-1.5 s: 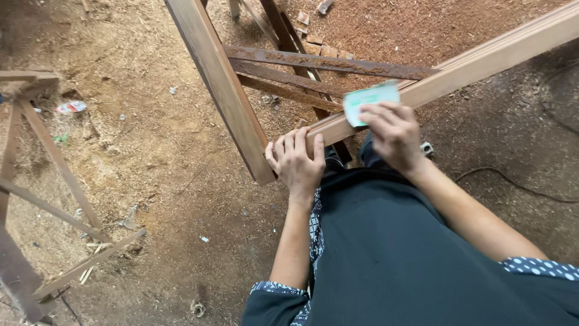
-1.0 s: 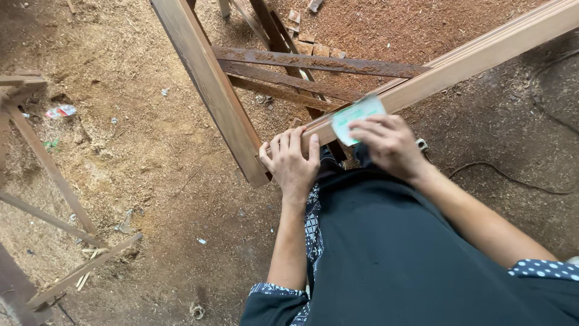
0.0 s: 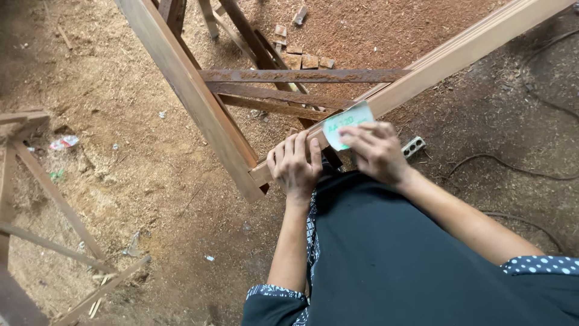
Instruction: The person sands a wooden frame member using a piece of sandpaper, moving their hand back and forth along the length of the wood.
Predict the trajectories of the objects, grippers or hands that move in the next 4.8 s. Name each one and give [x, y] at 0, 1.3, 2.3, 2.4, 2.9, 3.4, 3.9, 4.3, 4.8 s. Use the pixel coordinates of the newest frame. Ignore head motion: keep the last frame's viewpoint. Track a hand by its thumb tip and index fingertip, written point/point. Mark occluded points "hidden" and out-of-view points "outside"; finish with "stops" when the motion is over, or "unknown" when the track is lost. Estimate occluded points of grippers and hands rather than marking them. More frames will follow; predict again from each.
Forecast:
white sandpaper with green print: [348, 125] [388, 88] [393, 81] [372, 100] [390, 92] [382, 99] stops
left hand: [313, 139]/[304, 131] [340, 133]/[326, 114] [338, 124]/[329, 112] [337, 124]/[328, 113] [334, 124]/[325, 115] [332, 123]/[325, 116] [333, 123]/[325, 117] [337, 122]/[325, 117] [343, 124]/[324, 115]
right hand: [353, 144]/[344, 143] [384, 110]/[381, 105] [387, 108]/[381, 103] [372, 122]/[366, 118] [387, 117]/[383, 112] [383, 125]/[375, 115] [384, 118]/[377, 109] [389, 116]/[381, 106] [395, 122]/[384, 112]

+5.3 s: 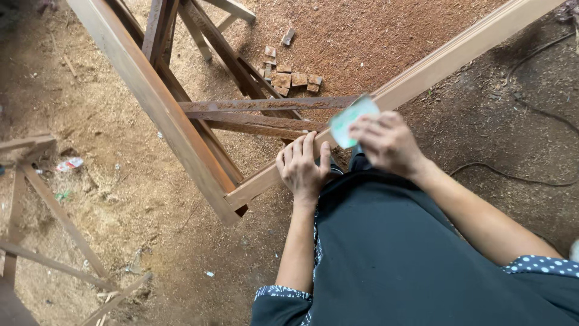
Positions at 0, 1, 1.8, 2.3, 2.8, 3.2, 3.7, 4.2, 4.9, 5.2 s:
white sandpaper with green print: [355, 121] [357, 120] [366, 119] [398, 84] [423, 78] [439, 66] [423, 80] [423, 91] [442, 63] [457, 51]
left hand: [325, 143]/[311, 132] [326, 142]/[311, 132] [331, 140]/[316, 128] [346, 125]/[331, 120] [378, 108]/[360, 108] [381, 107]/[364, 110] [378, 108]/[360, 107] [390, 110]/[366, 101] [394, 93]/[372, 92] [406, 85]/[387, 85]
right hand: [361, 141]/[352, 135] [364, 139]/[356, 134] [373, 139]/[364, 135] [401, 103]/[394, 101] [432, 94]/[424, 91] [440, 88]/[433, 82] [427, 97]/[422, 94] [432, 114]/[423, 108] [451, 79]/[442, 75] [462, 71]/[458, 65]

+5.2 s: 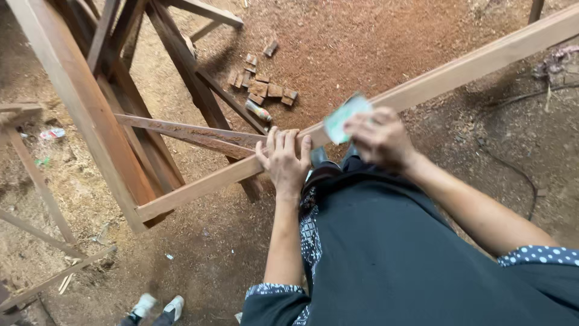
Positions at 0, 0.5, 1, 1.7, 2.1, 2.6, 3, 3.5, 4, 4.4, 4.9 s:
white sandpaper with green print: [348, 119] [336, 123] [345, 104] [355, 112] [355, 110] [373, 96] [371, 100] [359, 114] [386, 90] [395, 94] [384, 100]
left hand: [308, 137]/[297, 131] [308, 129]/[298, 125] [306, 128]/[297, 124] [310, 122]/[302, 121] [308, 121]/[301, 125] [309, 120]/[301, 125] [305, 122]/[299, 121] [328, 128]/[323, 112] [318, 126]/[312, 126] [350, 118]/[340, 108] [349, 107]/[342, 102]
right hand: [351, 137]/[347, 132] [342, 144]/[333, 136] [346, 125]/[341, 118] [362, 133]/[354, 124] [361, 133]/[353, 124] [378, 115]/[368, 109] [373, 122]/[366, 113] [361, 137]/[353, 126] [385, 115]/[380, 106] [395, 119]/[389, 106] [394, 122]/[383, 112]

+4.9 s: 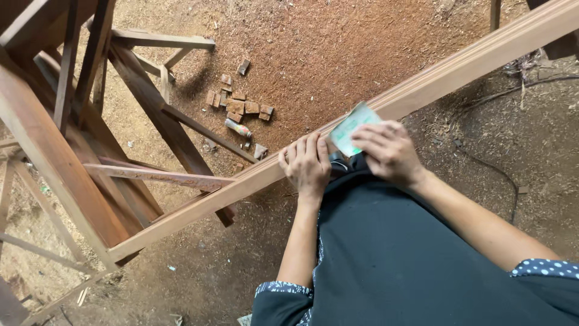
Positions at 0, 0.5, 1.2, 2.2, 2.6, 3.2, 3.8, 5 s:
white sandpaper with green print: [356, 130] [374, 111] [383, 105] [408, 94] [392, 109] [420, 97] [416, 90] [382, 112]
left hand: [322, 139]/[316, 132] [325, 139]/[318, 130] [339, 125]/[333, 124] [340, 126]/[334, 121] [343, 130]/[334, 124] [343, 130]/[333, 126] [341, 128]/[335, 123] [340, 124]/[335, 126]
right hand: [367, 151]/[355, 143] [376, 133]/[369, 124] [394, 123]/[381, 117] [411, 116]/[402, 107] [401, 130]/[387, 123] [417, 117]/[412, 112] [416, 109]/[407, 102] [384, 136]/[377, 129]

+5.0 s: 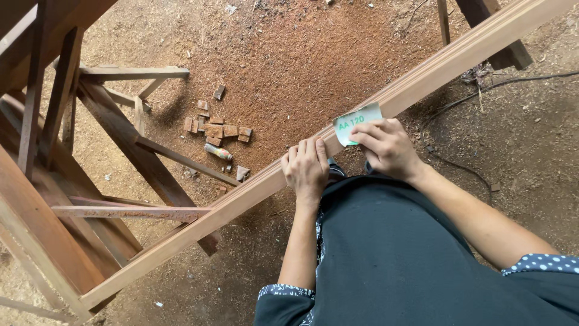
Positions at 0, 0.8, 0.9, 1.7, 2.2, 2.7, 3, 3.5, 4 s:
white sandpaper with green print: [358, 124] [385, 108] [365, 127] [370, 126] [366, 129] [380, 113] [355, 128] [401, 90] [391, 96]
left hand: [320, 140]/[317, 142] [319, 142]/[316, 143] [319, 142]/[315, 143] [317, 142]/[313, 144] [318, 141]/[314, 142] [316, 143]/[313, 142] [317, 142]/[313, 141] [326, 146]/[313, 136] [350, 133]/[336, 114]
right hand: [364, 147]/[356, 141] [389, 130]/[380, 123] [372, 146]/[360, 142] [367, 140]/[360, 135] [366, 146]/[355, 140] [381, 131]/[370, 119] [366, 145]/[352, 137] [402, 109]/[386, 103] [406, 111]/[389, 104]

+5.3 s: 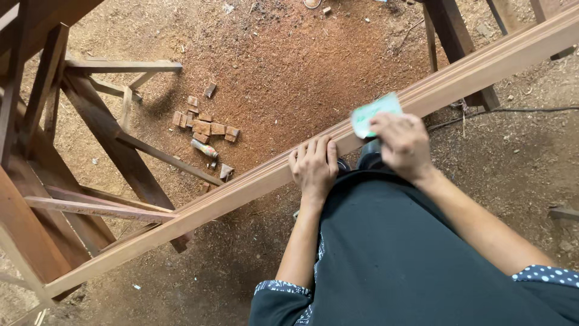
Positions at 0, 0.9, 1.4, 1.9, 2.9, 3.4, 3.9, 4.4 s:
white sandpaper with green print: [376, 116] [367, 137] [402, 111] [378, 126] [410, 129] [438, 98] [412, 122] [476, 93]
left hand: [332, 142]/[327, 137] [335, 144]/[328, 140] [334, 143]/[329, 141] [338, 146]/[331, 137] [360, 137]/[351, 133] [367, 137]/[359, 130] [368, 130]/[360, 128] [376, 129]/[368, 120]
right hand: [380, 138]/[369, 131] [380, 151]/[367, 144] [404, 130]/[392, 125] [388, 137]/[377, 133] [421, 146]/[411, 137] [437, 126]/[425, 117] [422, 138]/[410, 134] [476, 106]/[455, 103]

